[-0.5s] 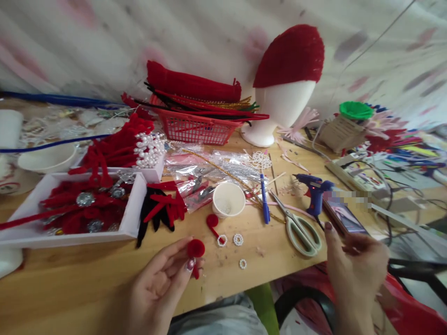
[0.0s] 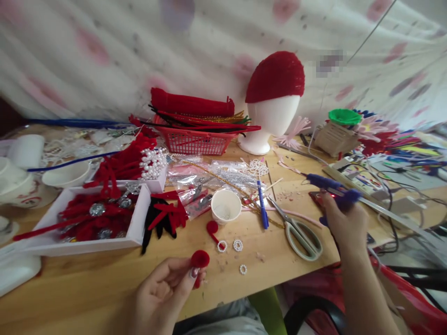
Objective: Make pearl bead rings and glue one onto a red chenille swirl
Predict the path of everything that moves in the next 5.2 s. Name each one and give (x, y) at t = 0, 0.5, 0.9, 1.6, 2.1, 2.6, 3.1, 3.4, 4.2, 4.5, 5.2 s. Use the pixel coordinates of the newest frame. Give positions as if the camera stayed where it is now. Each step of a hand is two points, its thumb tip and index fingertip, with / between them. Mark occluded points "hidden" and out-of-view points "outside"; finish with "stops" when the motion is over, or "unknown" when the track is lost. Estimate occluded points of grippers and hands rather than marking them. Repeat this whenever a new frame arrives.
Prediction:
red chenille swirl: (200, 260) (200, 255) (206, 253) (206, 254) (207, 254) (206, 254) (204, 253) stops
blue hot glue gun: (337, 193) (296, 305) (261, 299) (260, 295) (262, 293) (264, 291) (266, 297) (267, 301) (260, 298) stops
left hand: (205, 263)/(196, 264) (206, 263)/(196, 271) (207, 264)/(202, 269) (204, 266)/(202, 275) (203, 267)/(201, 276) (202, 266)/(200, 273) (201, 263)/(198, 271) (198, 264)/(198, 269) (199, 263)/(201, 270) (197, 262)/(197, 267) (199, 262)/(194, 265)
right hand: (318, 193)/(318, 198) outside/(282, 292) (245, 316)/(252, 299) (239, 304)/(254, 296) (242, 302)/(254, 294) (245, 297)/(260, 291) (246, 307)/(262, 301) (246, 318)/(256, 305) (242, 308)/(255, 303) (240, 307)/(255, 303) (244, 309)/(254, 302)

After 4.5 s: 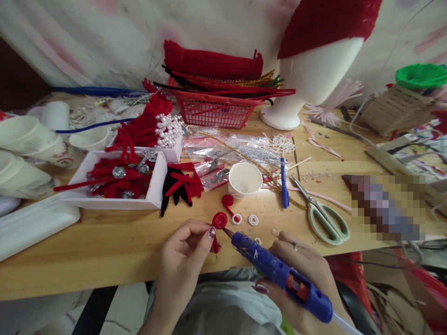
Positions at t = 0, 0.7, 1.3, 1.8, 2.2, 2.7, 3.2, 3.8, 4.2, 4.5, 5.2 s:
red chenille swirl: (219, 221) (219, 222) (221, 224) (226, 228) (224, 225) (216, 230) (222, 227) (222, 229) stops
large pearl bead ring: (237, 219) (237, 219) (237, 219) (237, 219) (237, 219) (237, 219) (243, 226) (222, 235) stops
blue hot glue gun: (278, 272) (282, 272) (295, 266) (341, 214) (361, 192) stops
left hand: (213, 230)/(212, 234) (215, 230)/(210, 233) (214, 230)/(213, 237) (218, 237)/(218, 244) (220, 233)/(216, 239) (213, 237)/(207, 241) (214, 236)/(215, 241) (213, 240)/(218, 246) (211, 239)/(216, 243) (212, 238)/(214, 243) (215, 235)/(216, 242)
right hand: (255, 276)/(270, 275) (260, 278)/(271, 274) (267, 275)/(277, 271) unknown

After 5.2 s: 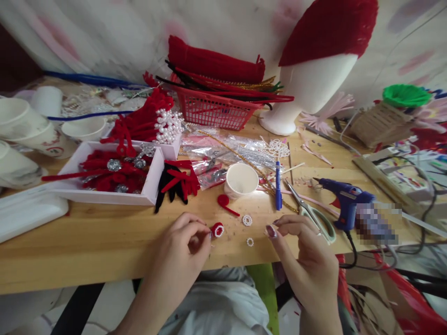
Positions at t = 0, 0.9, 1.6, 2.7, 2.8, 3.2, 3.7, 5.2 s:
large pearl bead ring: (219, 231) (217, 227) (215, 227) (216, 226) (216, 227) (217, 224) stops
long wooden stick: hidden hidden (420, 125) (272, 244) (270, 246) (270, 244) (270, 248) (266, 251)
left hand: (209, 234)/(210, 241) (201, 244)/(210, 231) (200, 243)/(210, 237) (207, 248)/(214, 234) (205, 249)/(214, 233) (207, 248)/(217, 233) (209, 249)/(218, 231) (200, 244)/(212, 240)
right hand: (272, 233)/(277, 239) (287, 173)/(282, 173) (406, 127)/(440, 108) (261, 233)/(236, 243) (263, 238)/(236, 244) (258, 236)/(234, 242) (252, 236)/(234, 241) (249, 239)/(227, 240)

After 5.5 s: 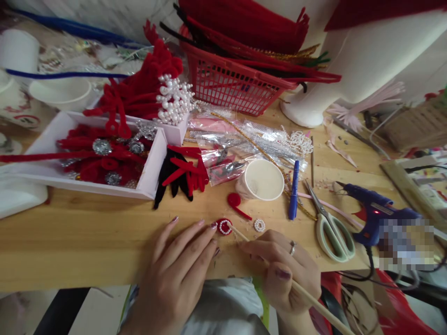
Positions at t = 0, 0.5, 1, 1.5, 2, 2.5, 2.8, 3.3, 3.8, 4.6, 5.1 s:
long wooden stick: (295, 283) (288, 278) (288, 278) (293, 276) (288, 273) (292, 282) (289, 280) (292, 281) (302, 296) (323, 304) (320, 260)
left hand: (208, 252)/(221, 244) (212, 261)/(223, 255) (215, 261)/(224, 256) (217, 260)/(223, 255) (219, 259)/(224, 253) (214, 259)/(222, 258) (213, 251)/(220, 250) (213, 252)/(218, 252) (203, 255)/(219, 258) (215, 230)/(222, 223) (216, 230)/(220, 223)
right hand: (277, 269)/(243, 254) (271, 266)/(241, 251) (272, 266)/(242, 250) (278, 261)/(242, 245) (267, 253)/(239, 243) (287, 276)/(246, 255) (279, 271)/(244, 256) (280, 263)/(245, 251) (287, 273)/(248, 257) (261, 250)/(238, 254) (265, 240)/(249, 241)

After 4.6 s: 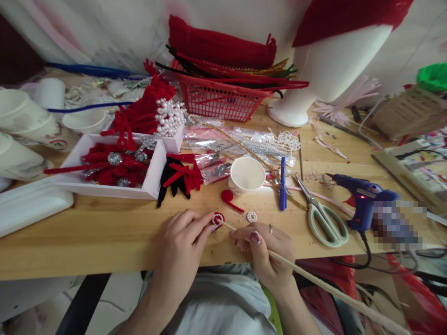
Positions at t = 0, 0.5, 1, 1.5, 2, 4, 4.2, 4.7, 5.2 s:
red chenille swirl: (217, 219) (217, 219) (218, 219) (221, 226) (216, 232) stops
large pearl bead ring: (218, 219) (217, 219) (217, 219) (222, 225) (217, 232) stops
small pearl bead ring: hidden hidden hidden hidden hidden (264, 260) (264, 260) (258, 247) (252, 240)
long wooden stick: (299, 270) (295, 233) (285, 220) (289, 231) (291, 257) hidden (411, 313) (285, 271) (277, 271)
left hand: (210, 221)/(216, 216) (211, 221)/(215, 216) (209, 222)/(215, 216) (205, 224)/(217, 221) (199, 217)/(205, 224) (174, 193)/(187, 178) (174, 204)/(186, 187) (192, 233)/(210, 232) (202, 235)/(209, 232)
right hand: (248, 232)/(230, 238) (251, 224)/(239, 227) (250, 215)/(241, 222) (261, 220)/(255, 225) (262, 237)/(243, 251) unknown

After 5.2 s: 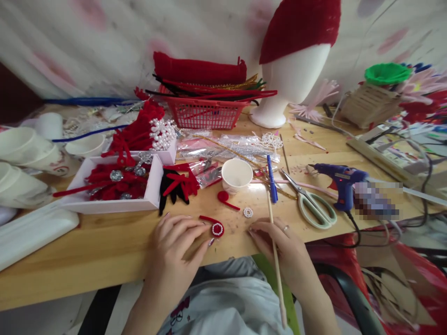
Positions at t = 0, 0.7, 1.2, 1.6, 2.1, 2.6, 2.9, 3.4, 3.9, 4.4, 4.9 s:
small pearl bead ring: (249, 231) (208, 223) (213, 222) (215, 221) (219, 223) stops
long wooden stick: (276, 256) (234, 248) (235, 248) (238, 247) (239, 245) (240, 247) (240, 247) (240, 247) (240, 245) (240, 247) (240, 250)
left hand: (204, 234)/(210, 230) (205, 233)/(209, 225) (203, 230)/(216, 223) (209, 238)/(218, 228) (215, 243)/(222, 229) (213, 242)/(222, 227) (212, 241)/(223, 229) (211, 242)/(223, 228) (214, 241)/(223, 227) (210, 231)/(219, 221) (213, 224)/(219, 224)
right hand: (255, 232)/(252, 232) (224, 231)/(212, 226) (224, 232)/(217, 226) (226, 232)/(220, 225) (229, 232)/(223, 224) stops

